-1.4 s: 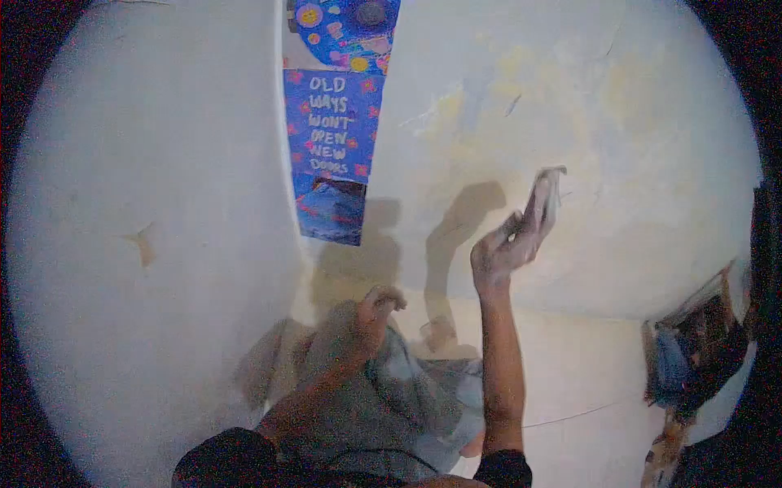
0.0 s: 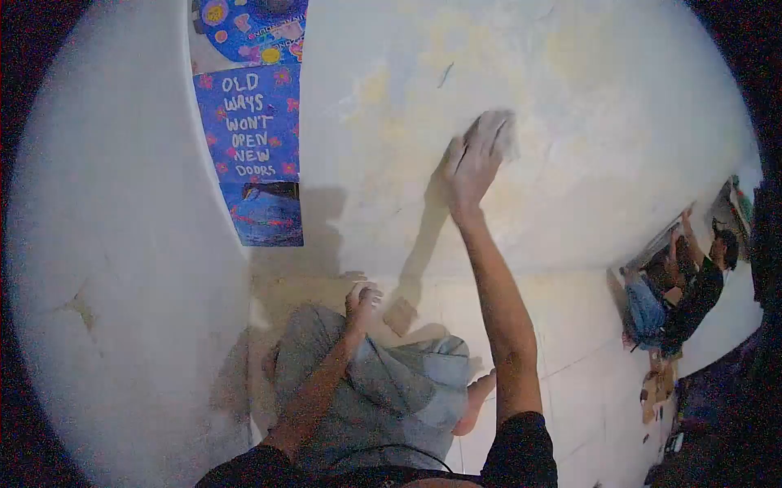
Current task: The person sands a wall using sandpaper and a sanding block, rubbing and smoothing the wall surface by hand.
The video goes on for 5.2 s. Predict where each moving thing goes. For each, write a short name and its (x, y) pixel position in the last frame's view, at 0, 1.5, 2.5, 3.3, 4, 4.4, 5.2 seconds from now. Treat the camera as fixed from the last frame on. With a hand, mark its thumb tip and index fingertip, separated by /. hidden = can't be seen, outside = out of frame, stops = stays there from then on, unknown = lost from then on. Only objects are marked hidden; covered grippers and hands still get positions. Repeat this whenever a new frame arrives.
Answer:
dusty folded sandpaper sheet: (491, 134) (433, 119) (476, 147) (453, 100) (476, 66) (437, 132) (395, 75)
right hand: (456, 133)/(487, 108) (387, 143)/(418, 95) (431, 150)/(472, 124) (406, 117)/(434, 81) (408, 88)/(440, 46) (394, 155)/(416, 114) (356, 109)/(366, 67)

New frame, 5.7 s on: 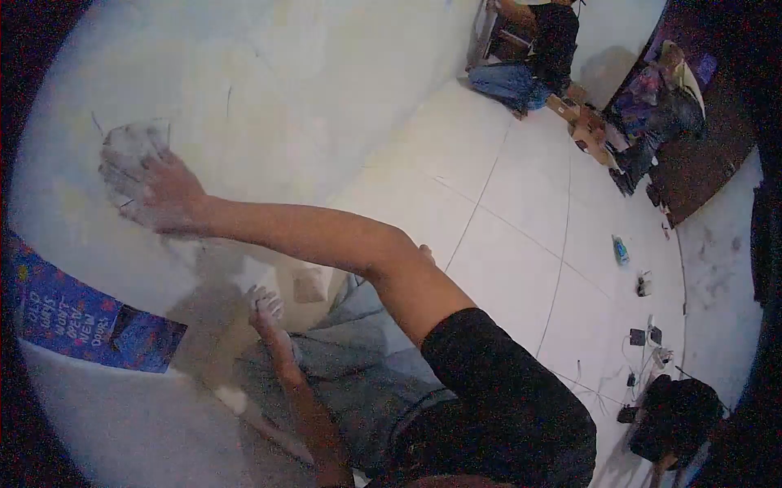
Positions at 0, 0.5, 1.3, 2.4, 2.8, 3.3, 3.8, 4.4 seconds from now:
dusty folded sandpaper sheet: (134, 152) (152, 110) (111, 150) (149, 140) (135, 68) (120, 92) (131, 103) (126, 109)
right hand: (123, 204)/(108, 162) (121, 157)/(132, 97) (105, 210)/(89, 166) (132, 186)/(127, 129) (93, 115)/(115, 54) (91, 135)/(105, 69) (105, 158)/(115, 89) (103, 178)/(102, 110)

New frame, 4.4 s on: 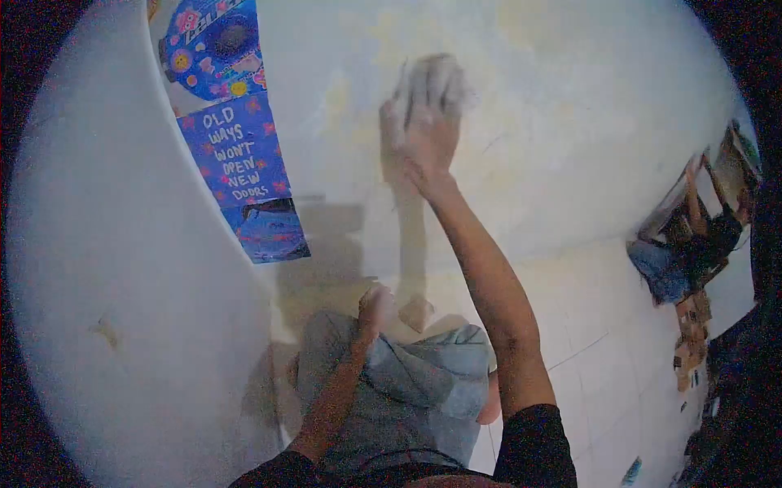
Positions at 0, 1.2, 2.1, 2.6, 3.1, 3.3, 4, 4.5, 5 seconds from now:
dusty folded sandpaper sheet: (433, 85) (453, 94) (397, 169) (427, 174) (454, 112) (402, 155) (428, 90) (411, 143) (396, 169)
right hand: (375, 111)/(412, 64) (393, 103)/(434, 74) (361, 189)/(391, 149) (389, 183)/(420, 149) (411, 114)/(454, 84) (362, 177)/(389, 134) (375, 106)/(430, 62) (369, 161)/(416, 119) (359, 191)/(392, 146)

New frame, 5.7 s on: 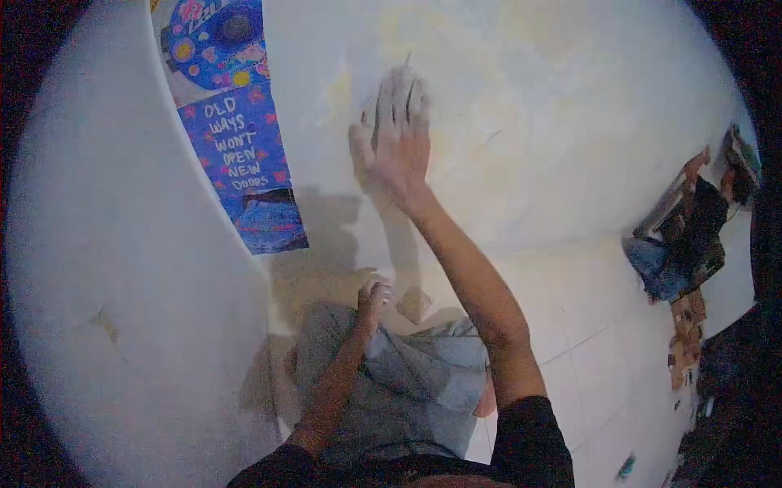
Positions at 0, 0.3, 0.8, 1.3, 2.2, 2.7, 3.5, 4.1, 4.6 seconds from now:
dusty folded sandpaper sheet: (398, 100) (442, 119) (460, 136) (456, 98) (398, 136) (387, 148) (429, 97) (394, 99) (429, 145)
right hand: (354, 121)/(391, 76) (393, 127)/(446, 94) (418, 129)/(472, 116) (405, 97)/(460, 69) (351, 159)/(386, 110) (344, 176)/(371, 126) (374, 114)/(422, 71) (340, 130)/(377, 76) (394, 155)/(439, 118)

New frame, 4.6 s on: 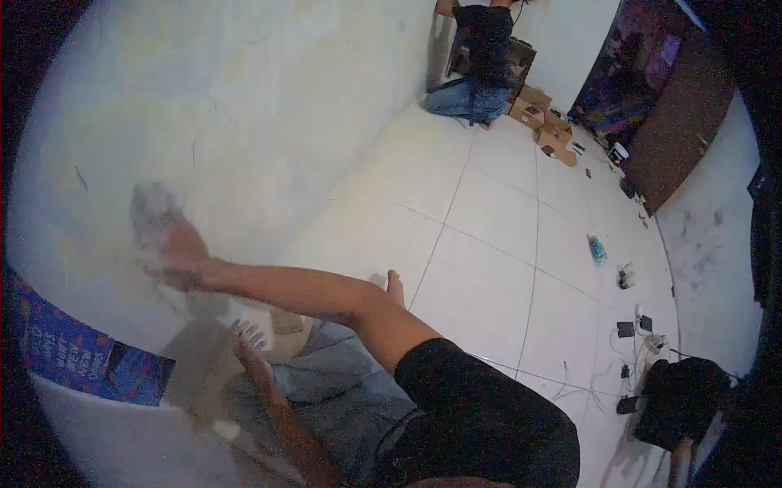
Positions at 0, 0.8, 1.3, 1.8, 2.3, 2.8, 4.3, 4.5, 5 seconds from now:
dusty folded sandpaper sheet: (156, 210) (100, 230) (154, 216) (146, 170) (119, 114) (95, 188) (131, 165) (148, 229) (163, 150)
right hand: (143, 244)/(144, 184) (103, 293)/(77, 227) (141, 256)/(139, 198) (123, 217)/(131, 155) (86, 167)/(105, 105) (84, 248)/(73, 184) (103, 221)/(109, 154) (142, 279)/(127, 218) (132, 191)/(151, 125)

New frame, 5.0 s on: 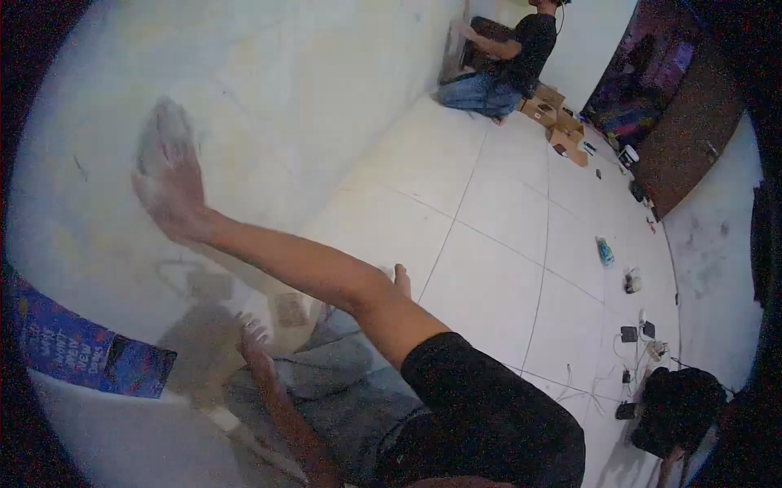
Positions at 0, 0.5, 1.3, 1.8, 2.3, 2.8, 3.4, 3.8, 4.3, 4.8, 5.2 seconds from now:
dusty folded sandpaper sheet: (167, 134) (130, 137) (180, 183) (148, 161) (157, 146) (208, 267) (261, 312) (266, 322) (267, 324) (249, 305) (250, 312)
left hand: (242, 323)/(248, 315) (246, 318)/(251, 314) (246, 315)/(254, 310) (251, 315)/(254, 309) (244, 318)/(250, 311) (248, 315)/(250, 308) (252, 314)/(241, 312) (261, 326)/(240, 321) (274, 330)/(254, 315) (239, 309)/(220, 300) (254, 327)/(243, 306)
right hand: (134, 177)/(155, 109) (103, 185)/(114, 132) (160, 217)/(170, 159) (128, 199)/(138, 134) (131, 172)/(151, 114) (214, 274)/(206, 259) (253, 299)/(251, 302) (256, 317)/(257, 310) (255, 317)/(249, 312) (260, 300)/(256, 294) (305, 317)/(300, 309)

